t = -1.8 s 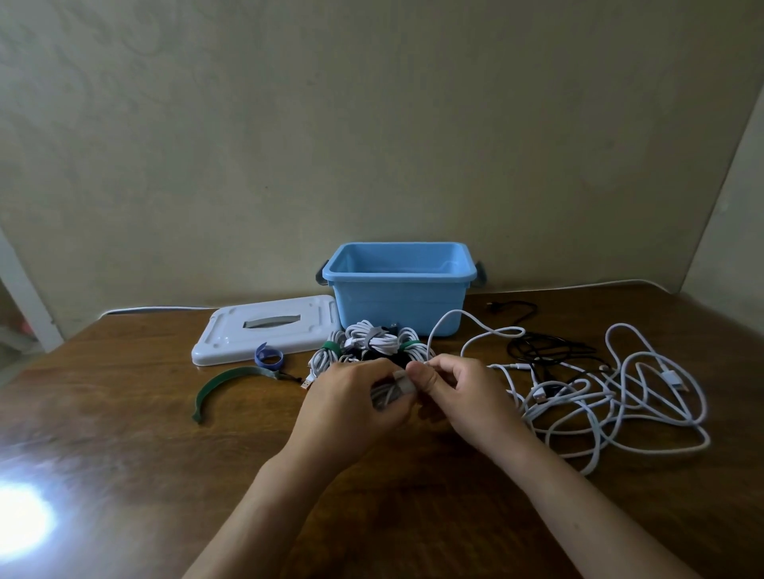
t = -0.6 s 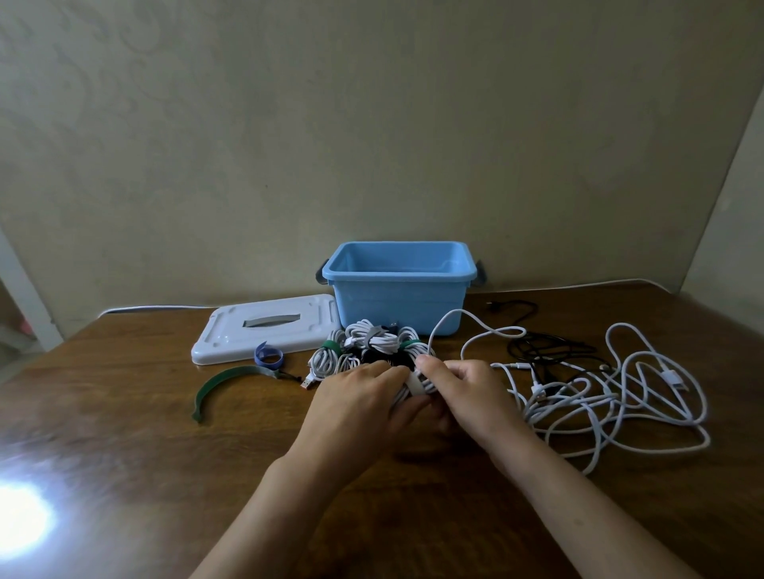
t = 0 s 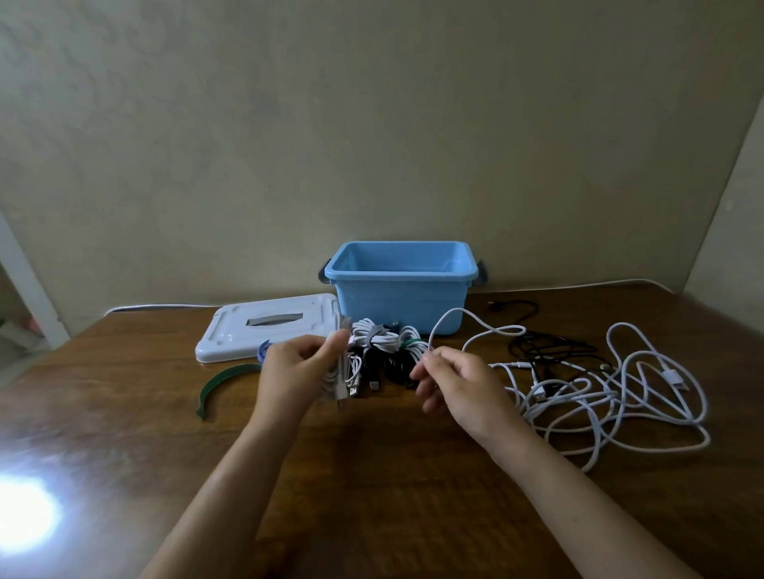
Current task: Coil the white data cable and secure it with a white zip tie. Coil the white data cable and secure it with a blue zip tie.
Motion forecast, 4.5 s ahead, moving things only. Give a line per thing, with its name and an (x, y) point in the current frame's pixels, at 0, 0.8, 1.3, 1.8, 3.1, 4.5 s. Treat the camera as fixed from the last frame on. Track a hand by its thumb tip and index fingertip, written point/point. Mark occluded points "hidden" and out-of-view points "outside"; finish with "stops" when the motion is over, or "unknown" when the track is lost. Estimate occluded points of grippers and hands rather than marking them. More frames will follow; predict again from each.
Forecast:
coiled white cable with white tie: (335, 372) (369, 331) (354, 338) (351, 338) (339, 341) (339, 341)
long white data cable: (597, 400) (597, 400) (597, 400) (597, 400) (531, 399) (497, 402)
left hand: (347, 329)/(347, 357) (367, 303)/(350, 308) (338, 311)/(339, 339) (358, 324)/(330, 306) (404, 401)/(387, 300) (352, 325)/(357, 328)
right hand: (426, 351)/(413, 377) (407, 370)/(402, 385) (409, 370)/(403, 386) (412, 369)/(404, 383) (410, 407)/(415, 429) (430, 339)/(426, 330)

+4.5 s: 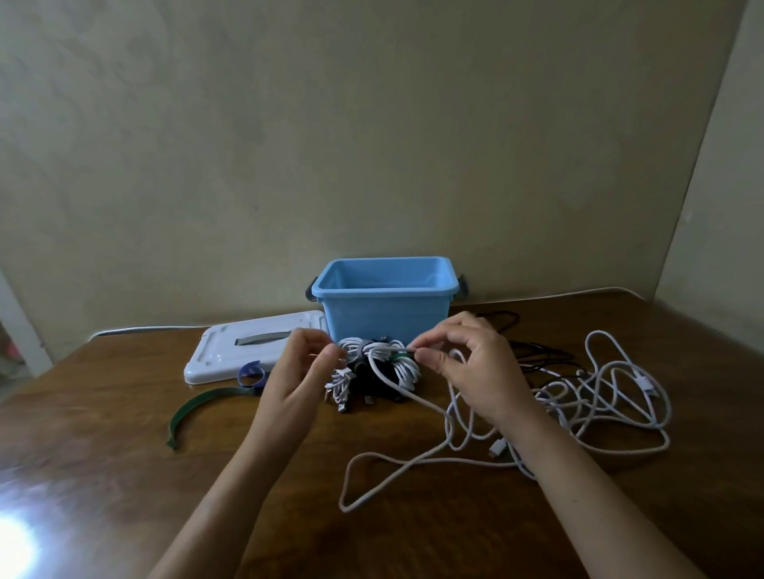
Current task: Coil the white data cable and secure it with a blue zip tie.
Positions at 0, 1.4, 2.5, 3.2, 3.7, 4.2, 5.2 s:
long white data cable: (477, 412) (467, 423) (450, 432) (409, 392) (407, 391) (404, 381) (370, 388)
left hand: (338, 343)/(343, 345) (319, 347)/(320, 363) (306, 324)/(325, 354) (361, 361)/(369, 386) (367, 374)/(372, 406) (380, 376)/(387, 410) (374, 366)/(363, 393)
right hand: (413, 353)/(409, 345) (363, 411)/(344, 420) (331, 444)/(326, 464) (373, 397)/(389, 392) (376, 392)/(405, 406) (393, 380)/(425, 397) (368, 388)/(359, 400)

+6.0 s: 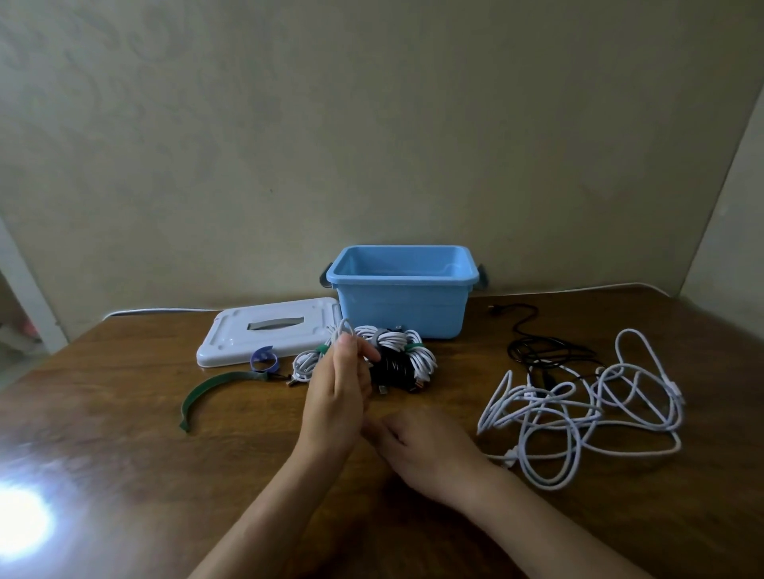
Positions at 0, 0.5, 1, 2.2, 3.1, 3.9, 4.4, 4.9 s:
long white data cable: (364, 400) (375, 404) (392, 385) (391, 354) (367, 373) (359, 389) (386, 374) (394, 369)
left hand: (342, 331)/(376, 359) (335, 315)/(369, 352) (376, 349)/(360, 373) (363, 345)/(364, 385) (350, 338)/(357, 360) (330, 320)/(360, 347) (378, 352)/(397, 383) (388, 365)/(398, 396)
right hand: (351, 411)/(394, 458) (383, 429)/(436, 430) (430, 366)/(448, 388) (443, 341)/(443, 370) (395, 382)/(398, 400) (414, 387)/(447, 418) (417, 369)/(412, 381) (419, 358)/(446, 391)

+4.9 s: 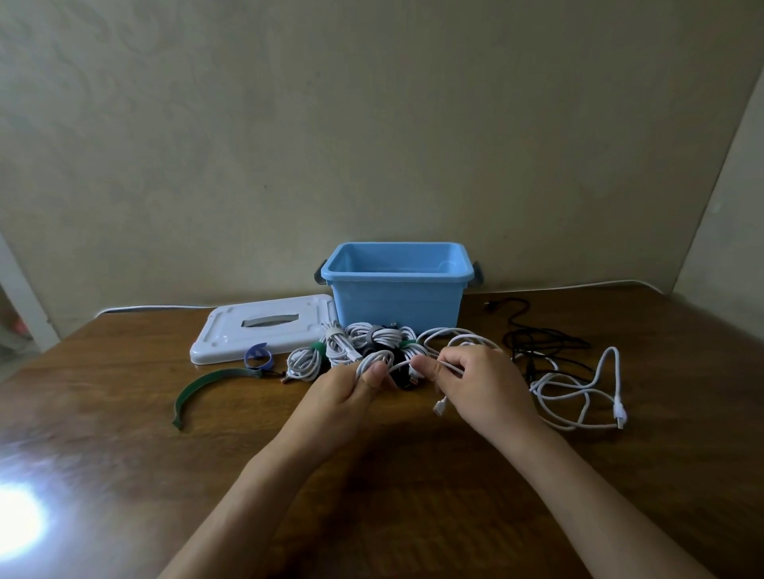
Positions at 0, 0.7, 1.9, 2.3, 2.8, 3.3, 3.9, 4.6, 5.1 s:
long white data cable: (388, 365) (367, 364) (346, 366) (376, 366) (377, 363) (360, 353) (336, 366) (344, 368) (381, 365)
left hand: (383, 361)/(393, 393) (388, 355)/(380, 378) (341, 321)/(362, 357) (375, 359)/(370, 388) (374, 361)/(363, 390) (361, 341)/(360, 387) (329, 318)/(337, 362) (349, 339)/(341, 375) (382, 365)/(368, 392)
right hand: (413, 354)/(440, 387) (381, 386)/(379, 397) (385, 410)/(411, 433) (410, 355)/(406, 378) (414, 353)/(443, 386) (407, 350)/(404, 381) (372, 403)/(373, 422) (405, 394)/(424, 400) (424, 345)/(426, 357)

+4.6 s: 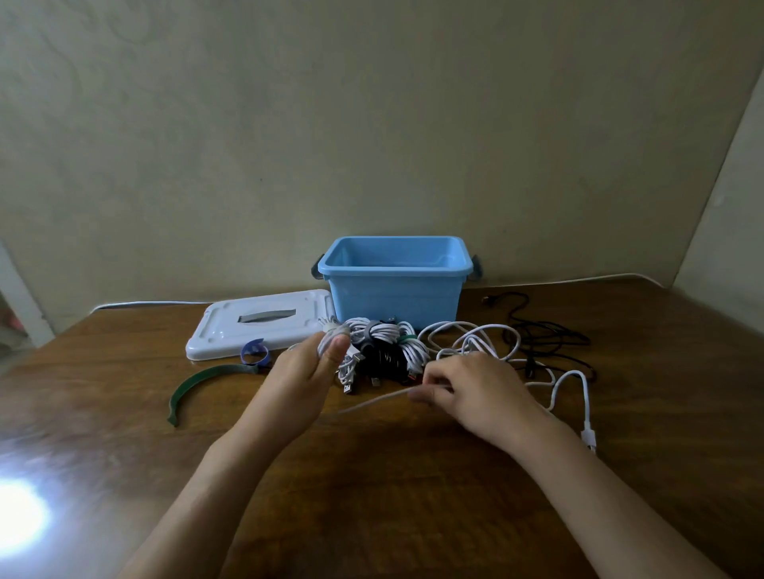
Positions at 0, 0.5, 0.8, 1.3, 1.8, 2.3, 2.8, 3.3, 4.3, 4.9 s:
long white data cable: (340, 364) (378, 360) (376, 361) (341, 348) (371, 364) (330, 351) (354, 363) (391, 373) (358, 360) (330, 380)
left hand: (346, 335)/(337, 371) (380, 361)/(366, 388) (380, 363)/(364, 388) (346, 330)/(332, 379) (397, 358)/(379, 390) (334, 311)/(353, 352) (366, 334)/(378, 374) (405, 378)/(398, 406) (375, 343)/(362, 386) (321, 318)/(324, 364)
right hand: (403, 390)/(422, 396) (422, 340)/(424, 352) (419, 339)/(422, 350) (415, 350)/(417, 374) (367, 379)/(364, 386) (342, 427)/(359, 455) (384, 398)/(402, 395) (405, 373)/(400, 363) (403, 355)/(392, 372) (383, 391)/(382, 396)

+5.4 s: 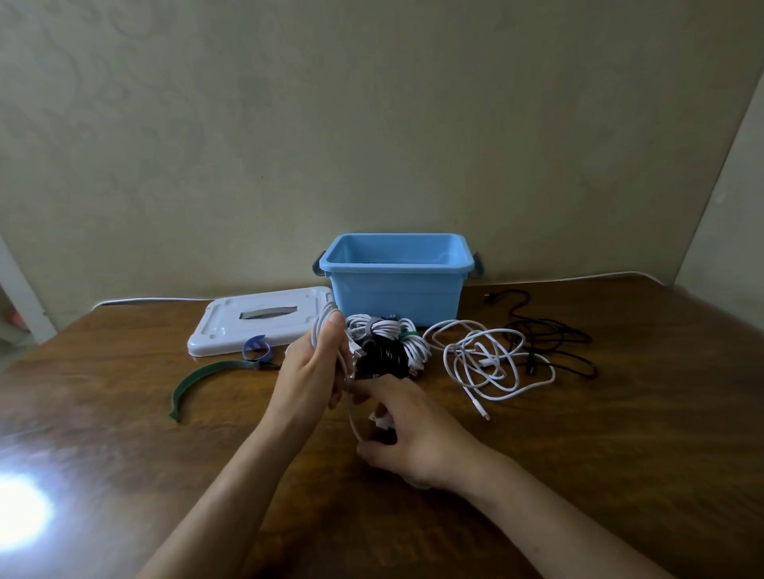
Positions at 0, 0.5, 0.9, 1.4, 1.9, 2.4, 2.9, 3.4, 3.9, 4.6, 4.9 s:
long white data cable: (334, 364) (315, 350) (337, 350) (359, 350) (376, 358) (381, 359) (382, 368) (386, 369) (387, 380) (401, 386) (392, 382)
left hand: (339, 310)/(354, 358) (314, 306)/(340, 336) (343, 311)/(369, 351) (372, 349)/(375, 369) (389, 356)/(384, 386) (408, 375)/(393, 364) (395, 382)/(377, 362) (389, 382)/(379, 372) (392, 387)/(391, 384) (397, 382)/(389, 364) (386, 394)/(380, 396)
right hand: (353, 444)/(344, 373) (381, 431)/(318, 417) (372, 397)/(386, 414) (397, 366)/(397, 366) (396, 354)/(413, 361) (401, 343)/(406, 355) (402, 347)/(387, 345) (407, 329)/(384, 356) (378, 360)/(376, 362) (390, 345)/(421, 405) (374, 373)/(388, 380)

